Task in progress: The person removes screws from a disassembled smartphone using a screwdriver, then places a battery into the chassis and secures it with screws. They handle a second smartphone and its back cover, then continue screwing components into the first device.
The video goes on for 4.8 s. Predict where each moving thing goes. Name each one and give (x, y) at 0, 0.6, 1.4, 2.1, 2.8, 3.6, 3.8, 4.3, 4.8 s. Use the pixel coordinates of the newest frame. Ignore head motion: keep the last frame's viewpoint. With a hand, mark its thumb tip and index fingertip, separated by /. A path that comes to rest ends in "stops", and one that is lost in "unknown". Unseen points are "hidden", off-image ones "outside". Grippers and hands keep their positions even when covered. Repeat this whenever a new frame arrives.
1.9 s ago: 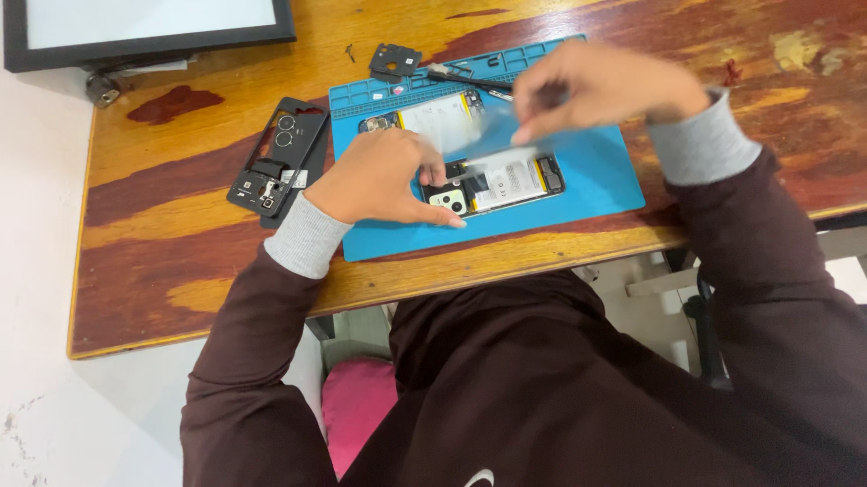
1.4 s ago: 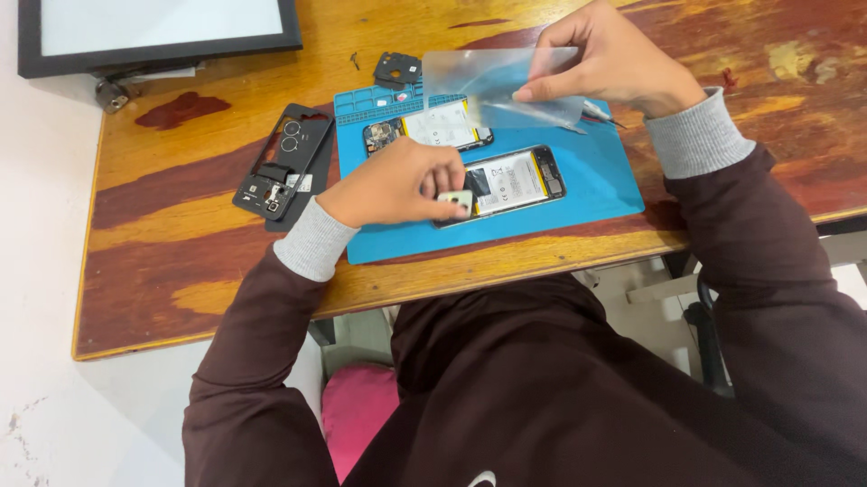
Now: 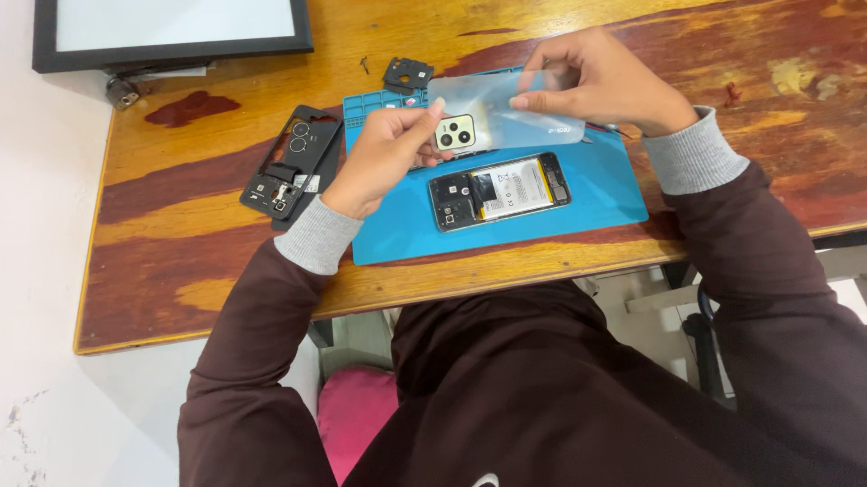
clear phone back cover: (508, 111) (504, 101) (501, 119) (507, 115) (490, 98) (477, 119) (479, 121) (535, 116) (652, 87)
pale green camera lens cover: (455, 133) (448, 129) (454, 143) (454, 132) (450, 121) (463, 142) (467, 144) (511, 105) (623, 47)
left hand: (439, 107)/(455, 133) (453, 122)/(464, 130) (448, 117)/(463, 135) (441, 119)/(456, 117) (431, 108)/(441, 121) (437, 124)/(454, 135) (441, 126)/(459, 132) (443, 115)/(466, 111) (435, 100)/(458, 122)
right hand: (519, 108)/(525, 97) (521, 100)/(531, 88) (515, 115)/(523, 98) (519, 112)/(529, 100) (500, 118)/(508, 48) (467, 167)/(454, 115) (469, 163)/(455, 106) (511, 130)/(511, 80) (605, 64)/(635, 25)

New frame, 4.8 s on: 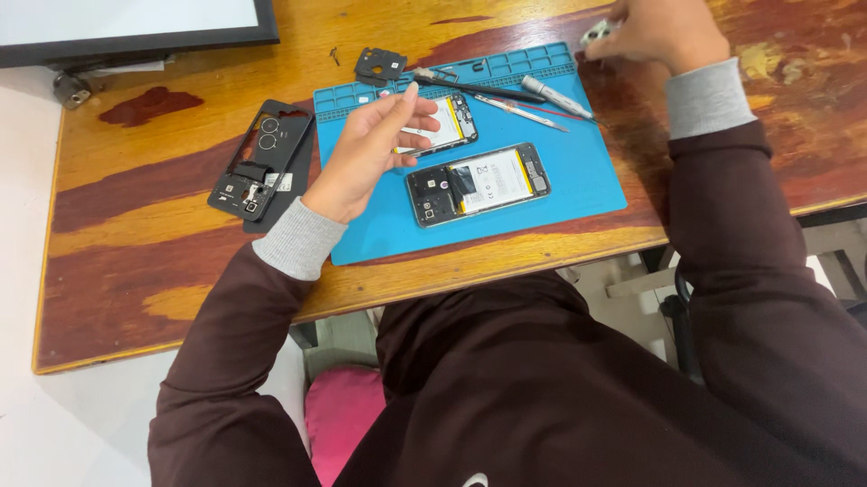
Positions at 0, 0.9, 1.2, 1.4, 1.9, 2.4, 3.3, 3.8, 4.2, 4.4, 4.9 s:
clear phone back cover: (626, 74) (626, 94) (627, 96) (623, 92) (618, 70) stops
pale green camera lens cover: (596, 34) (589, 54) stops
smartphone with exposed circuit board: (431, 126) (431, 126) (431, 126) (431, 126) (417, 132) (419, 133) (420, 128) (379, 107) (324, 89) (326, 92) (339, 80)
silver screwdriver: (555, 97) (555, 97) (555, 97) (555, 97) (555, 97) (555, 97) (555, 97) (555, 97) (558, 99) (560, 99) (534, 31)
left hand: (410, 92)/(435, 114) (425, 124)/(418, 115) (390, 140)/(379, 103) (391, 184)/(372, 106) (394, 175)/(382, 116) (402, 171)/(385, 93) (393, 174)/(371, 123) (391, 98)/(420, 71) (338, 76)/(359, 62) (346, 88)/(359, 67) (342, 97)/(373, 55)
right hand: (579, 52)/(607, 12) (578, 76)/(609, 56) (589, 73)/(598, 46) (578, 72)/(580, 37) (565, 40)/(572, 17) (465, 159)/(446, 97) (458, 149)/(451, 97) (429, 142)/(429, 143) (489, 79)/(501, 75) (527, 76)/(545, 63) (526, 47)/(546, 32)

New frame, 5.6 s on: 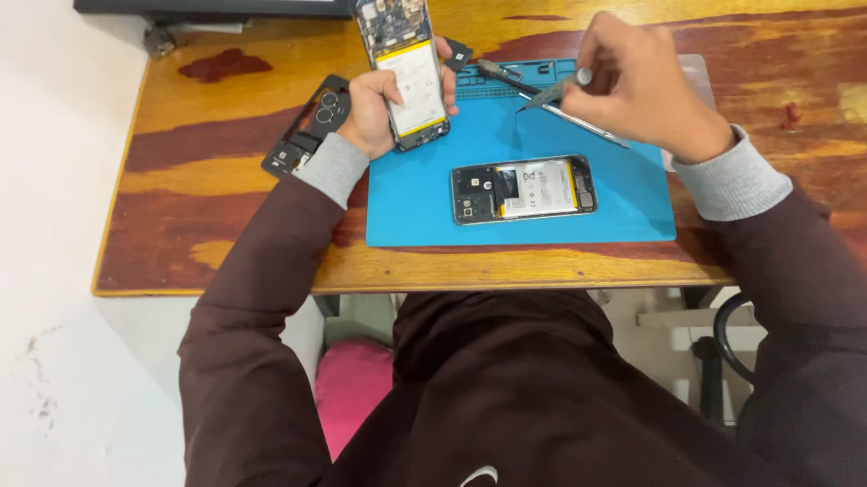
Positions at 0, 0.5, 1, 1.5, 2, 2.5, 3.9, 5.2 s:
smartphone with exposed circuit board: (404, 70) (402, 75) (404, 113) (404, 149) (412, 151) (412, 151) (408, 146) (439, 92)
black phone midframe: (310, 129) (310, 129) (310, 129) (310, 129) (310, 129) (337, 83) (413, 142) (440, 85)
silver screwdriver: (553, 93) (542, 116) (541, 92) (573, 73) (576, 72) (577, 69) (551, 61) (524, 132)
left hand: (402, 92)/(452, 46) (405, 70)/(456, 56) (424, 82)/(407, 78) (419, 127)/(396, 102) (361, 116)/(292, 87) (370, 106)/(343, 33) (427, 177)/(379, 105) (439, 80)/(445, 66)
right hand: (564, 85)/(595, 77) (527, 135)/(540, 112) (550, 93)/(568, 96) (552, 80)/(575, 70) (562, 77)/(581, 66) (566, 74)/(581, 60) (554, 70)/(567, 59) (506, 163)/(513, 64)

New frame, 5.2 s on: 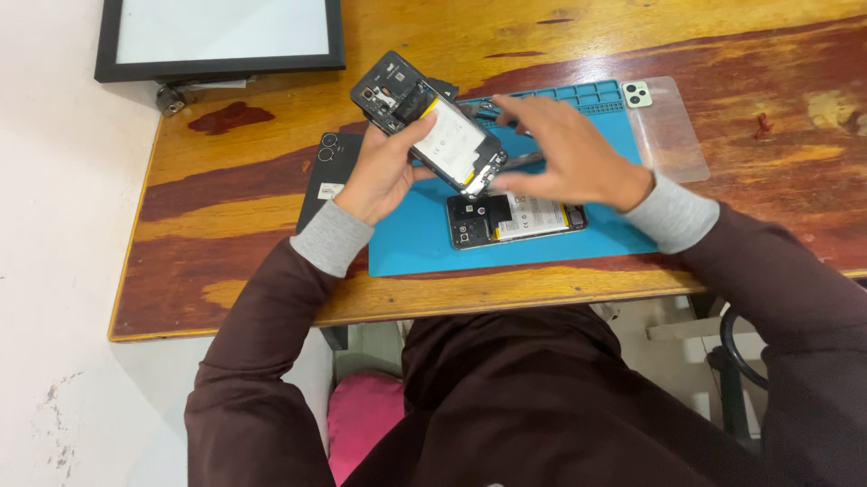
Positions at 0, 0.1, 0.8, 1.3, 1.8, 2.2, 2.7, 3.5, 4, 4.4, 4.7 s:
smartphone with exposed circuit board: (431, 127) (437, 128) (441, 125) (440, 120) (437, 122) (432, 109) (450, 96) (464, 96) (472, 94) (475, 114) (478, 127)
black phone midframe: (428, 123) (435, 126) (438, 123) (434, 119) (433, 122) (429, 109) (447, 97) (461, 97) (469, 95) (471, 116) (474, 128)
left hand: (430, 116)/(435, 103) (439, 122)/(443, 107) (346, 84)/(443, 83) (339, 85)/(437, 77) (351, 85)/(425, 76) (332, 86)/(413, 73) (352, 79)/(411, 59) (379, 83)/(430, 96) (391, 89)/(438, 101) (387, 85)/(440, 114) (397, 89)/(439, 126)
right hand: (499, 189)/(497, 97) (487, 224)/(490, 108) (477, 201)/(486, 101) (481, 199)/(486, 95) (485, 199)/(485, 100) (486, 168)/(506, 92) (530, 103)/(516, 139) (540, 89)/(524, 128) (549, 79)/(530, 115) (551, 82)/(531, 118) (548, 85)/(518, 123)

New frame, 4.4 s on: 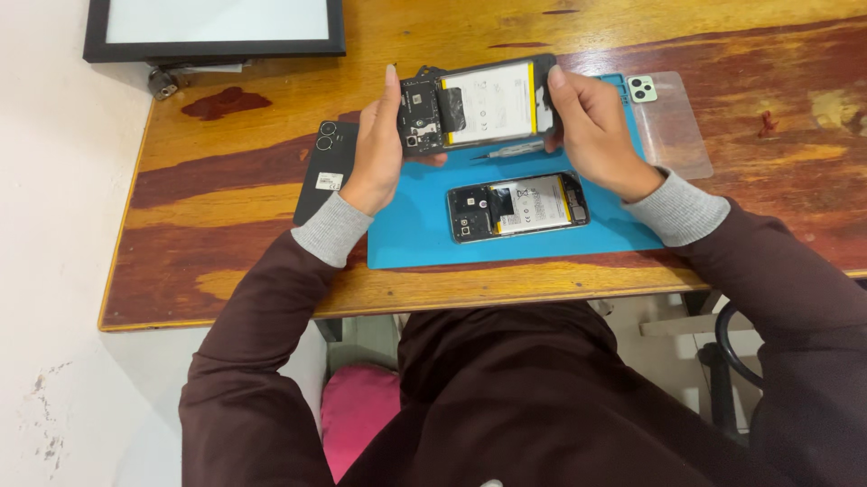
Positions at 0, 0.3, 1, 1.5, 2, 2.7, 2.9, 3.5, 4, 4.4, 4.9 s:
smartphone with exposed circuit board: (477, 106) (480, 118) (471, 141) (467, 151) (485, 136) (496, 123) (490, 111) (487, 97) (487, 107) (483, 97) (475, 78)
black phone midframe: (477, 106) (480, 118) (471, 141) (467, 151) (485, 136) (496, 123) (490, 111) (487, 97) (487, 107) (483, 97) (475, 78)
left hand: (388, 73)/(441, 105) (398, 78)/(440, 117) (445, 101)/(442, 120) (447, 109)/(434, 132) (411, 86)/(442, 115) (440, 105)/(445, 81) (468, 134)/(433, 66) (474, 146)/(419, 56) (473, 152)/(429, 86) (471, 140)/(413, 66) (452, 116)/(389, 31)
right hand: (555, 74)/(533, 110) (552, 77)/(520, 116) (526, 118)/(512, 141) (515, 136)/(524, 164) (529, 100)/(534, 137) (551, 75)/(542, 106) (539, 94)/(551, 74) (518, 129)/(554, 25) (519, 138)/(545, 35) (534, 121)/(551, 26) (527, 111)/(518, 68)

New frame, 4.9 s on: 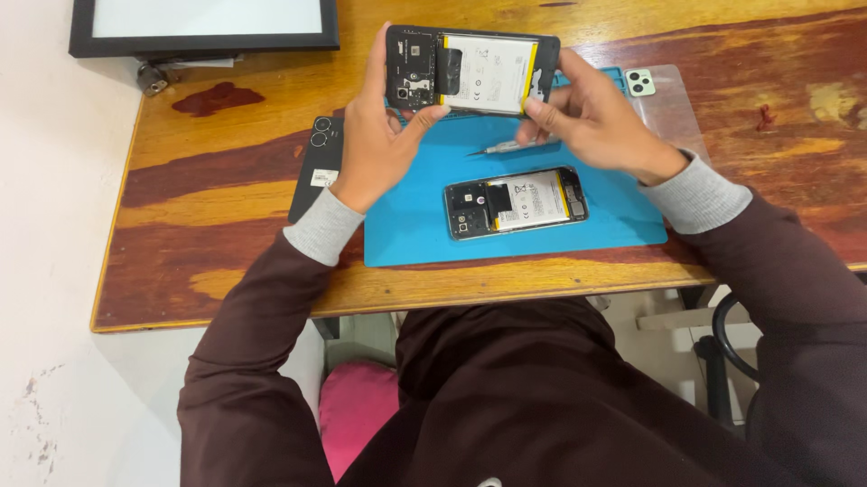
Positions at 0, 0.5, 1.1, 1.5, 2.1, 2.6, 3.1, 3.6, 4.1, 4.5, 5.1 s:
smartphone with exposed circuit board: (471, 72) (488, 60) (501, 64) (500, 71) (493, 98) (482, 103) (483, 102) (478, 119) (475, 130) (470, 143) (410, 118)
black phone midframe: (471, 72) (488, 60) (501, 64) (500, 71) (493, 98) (482, 103) (483, 102) (478, 119) (475, 130) (470, 143) (410, 118)
left hand: (449, 111)/(384, 24) (421, 90)/(397, 26) (423, 94)/(406, 24) (455, 119)/(420, 62) (464, 141)/(444, 134) (453, 124)/(431, 116) (446, 113)/(425, 101) (433, 106)/(410, 98) (446, 115)/(422, 93) (401, 71)/(458, 120) (393, 77)/(420, 66)
right hand: (524, 105)/(515, 62) (563, 63)/(541, 59) (593, 41)/(559, 67) (592, 41)/(554, 64) (565, 63)/(542, 102) (543, 82)/(532, 126) (537, 87)/(536, 133) (523, 147)/(563, 141) (505, 165)/(554, 162) (502, 170)/(551, 170) (491, 162)/(516, 151)

